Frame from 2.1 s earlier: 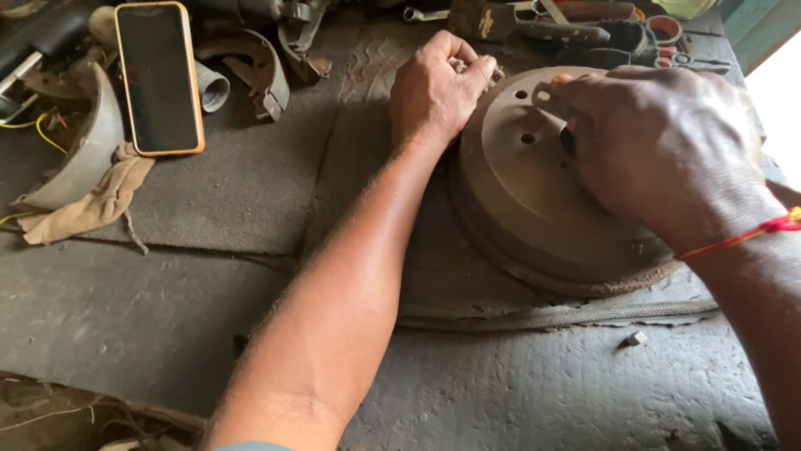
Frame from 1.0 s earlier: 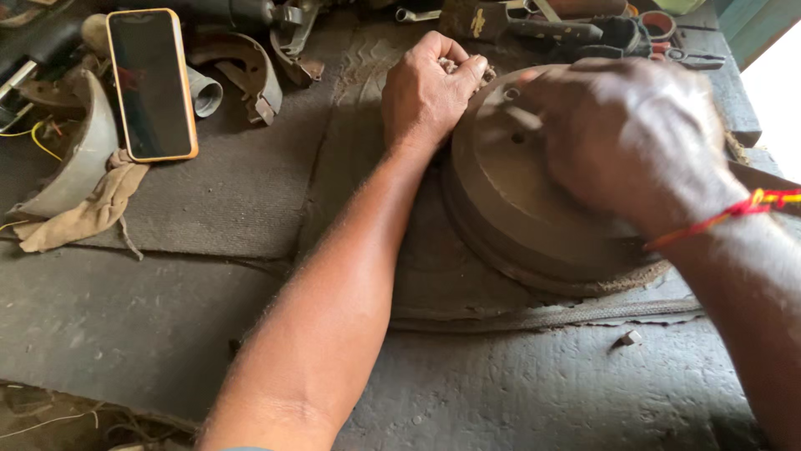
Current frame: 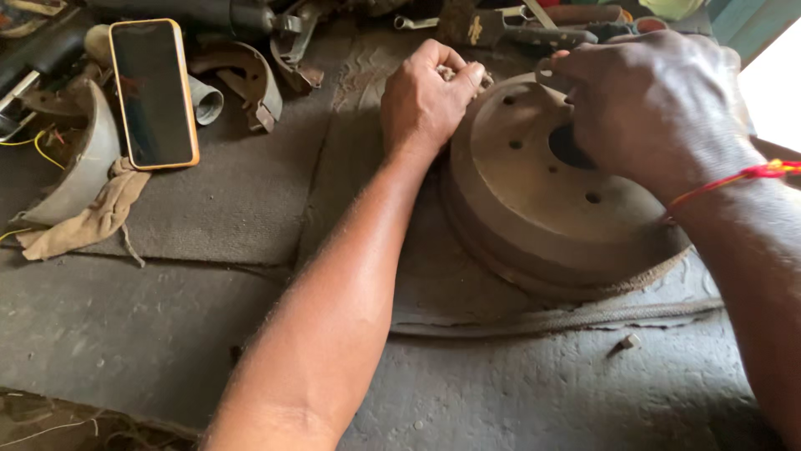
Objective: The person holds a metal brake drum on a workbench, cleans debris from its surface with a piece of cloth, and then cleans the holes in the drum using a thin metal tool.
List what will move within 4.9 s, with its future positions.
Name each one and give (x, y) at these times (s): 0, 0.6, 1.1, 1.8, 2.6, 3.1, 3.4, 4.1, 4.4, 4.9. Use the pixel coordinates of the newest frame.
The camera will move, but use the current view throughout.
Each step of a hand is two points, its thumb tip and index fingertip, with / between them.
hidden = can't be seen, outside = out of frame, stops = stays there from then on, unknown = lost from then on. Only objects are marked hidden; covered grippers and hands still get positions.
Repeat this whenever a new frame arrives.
long flat metal blade: (551, 75) (567, 75) (543, 94) (553, 70) (512, 117) (496, 152) (565, 100) (541, 93) (536, 116) (493, 169)
right hand: (585, 83)/(560, 65) (587, 78)/(568, 57) (548, 92)/(541, 68) (572, 92)/(545, 62) (503, 127)/(514, 94) (500, 166)/(485, 133) (591, 110)/(564, 78) (567, 95)/(533, 60) (557, 126)/(526, 104) (542, 180)/(499, 148)

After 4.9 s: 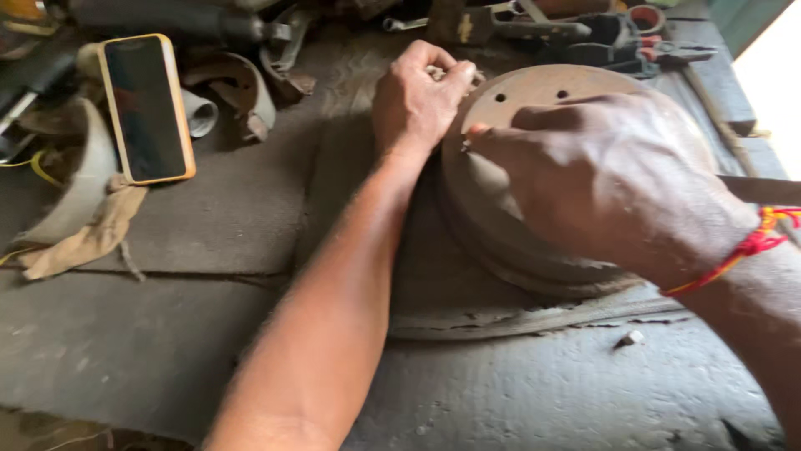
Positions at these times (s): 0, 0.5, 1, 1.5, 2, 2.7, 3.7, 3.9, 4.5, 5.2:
long flat metal blade: (486, 167) (543, 98) (614, 13) (548, 116) (544, 118) (544, 131) (546, 114) (544, 116) (525, 137) (549, 136)
right hand: (535, 175)/(490, 145) (719, 40)/(694, 17) (687, 51)/(651, 17) (593, 129)/(572, 112) (582, 122)/(566, 106) (578, 149)/(564, 131) (581, 128)/(572, 95) (585, 125)/(574, 102) (560, 136)/(556, 120) (565, 140)/(568, 130)

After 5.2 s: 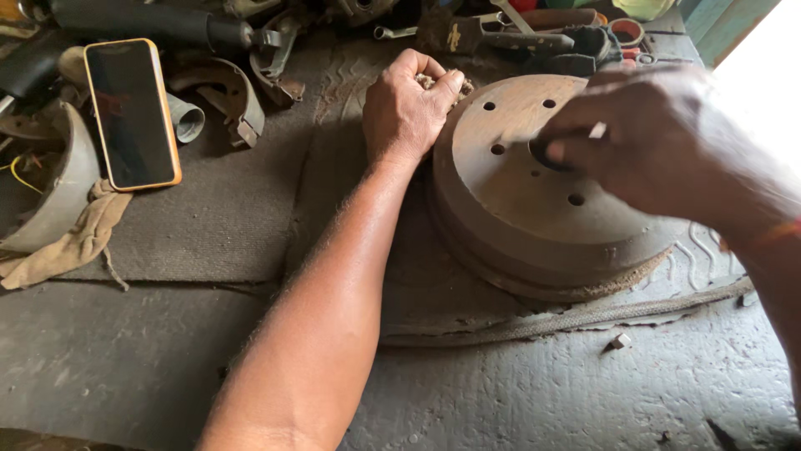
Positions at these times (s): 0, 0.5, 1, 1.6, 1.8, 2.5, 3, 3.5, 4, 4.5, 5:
long flat metal blade: (533, 144) (525, 133) (533, 97) (539, 72) (543, 57) (650, 20) (616, 86) (603, 84) (607, 83) (613, 83) (604, 83)
right hand: (549, 147)/(552, 138) (558, 138)/(562, 121) (551, 99)/(553, 93) (562, 83)/(571, 67) (562, 70)/(562, 33) (639, 40)/outside (620, 81)/(612, 73) (618, 80)/(606, 72) (609, 75)/(601, 76) (619, 74)/(610, 63) (613, 81)/(614, 66)

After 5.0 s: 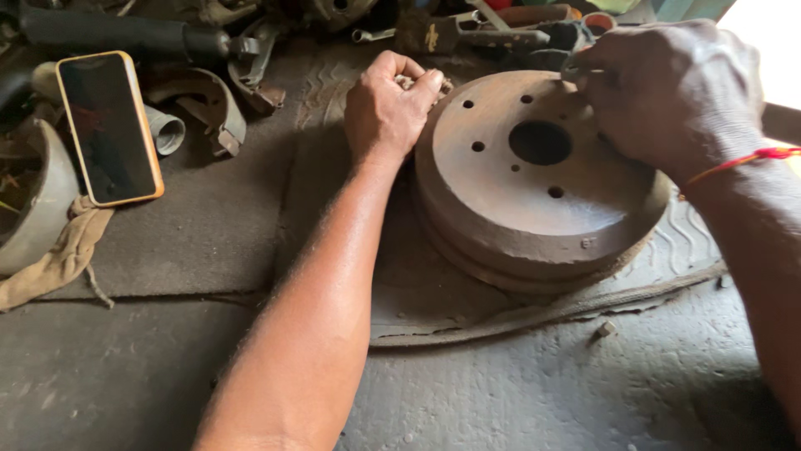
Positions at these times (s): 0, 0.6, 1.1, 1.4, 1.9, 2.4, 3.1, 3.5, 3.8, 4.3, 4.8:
long flat metal blade: (578, 75) (574, 67) (586, 30) (600, 30) (628, 30) (575, 105) (567, 97) (562, 90) stops
right hand: (587, 73)/(588, 58) (587, 67)/(583, 47) (617, 42)/(601, 24) (621, 35)/(614, 11) (625, 45)/(635, 21) (597, 103)/(593, 92) (582, 93)/(581, 89) (579, 90)/(575, 81) (581, 94)/(582, 86) (591, 94)/(586, 85) (588, 87)/(583, 86)

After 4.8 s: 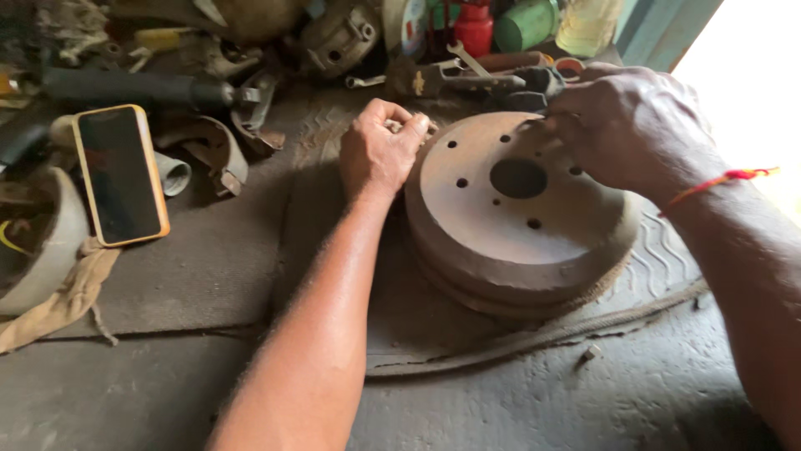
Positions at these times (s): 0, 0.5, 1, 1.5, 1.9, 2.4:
long flat metal blade: (536, 127) (494, 118) (498, 115) (479, 117) (513, 117) (521, 115)
left hand: (424, 115)/(406, 123) (419, 115)/(404, 121) (422, 114)/(408, 119) (427, 105)/(413, 113) (425, 109)/(410, 118) (430, 102)/(406, 105)
right hand: (559, 122)/(555, 122) (507, 118)/(508, 122) (496, 118)/(513, 113) (492, 118)/(503, 117) (516, 127)/(524, 124) (530, 115)/(535, 113)

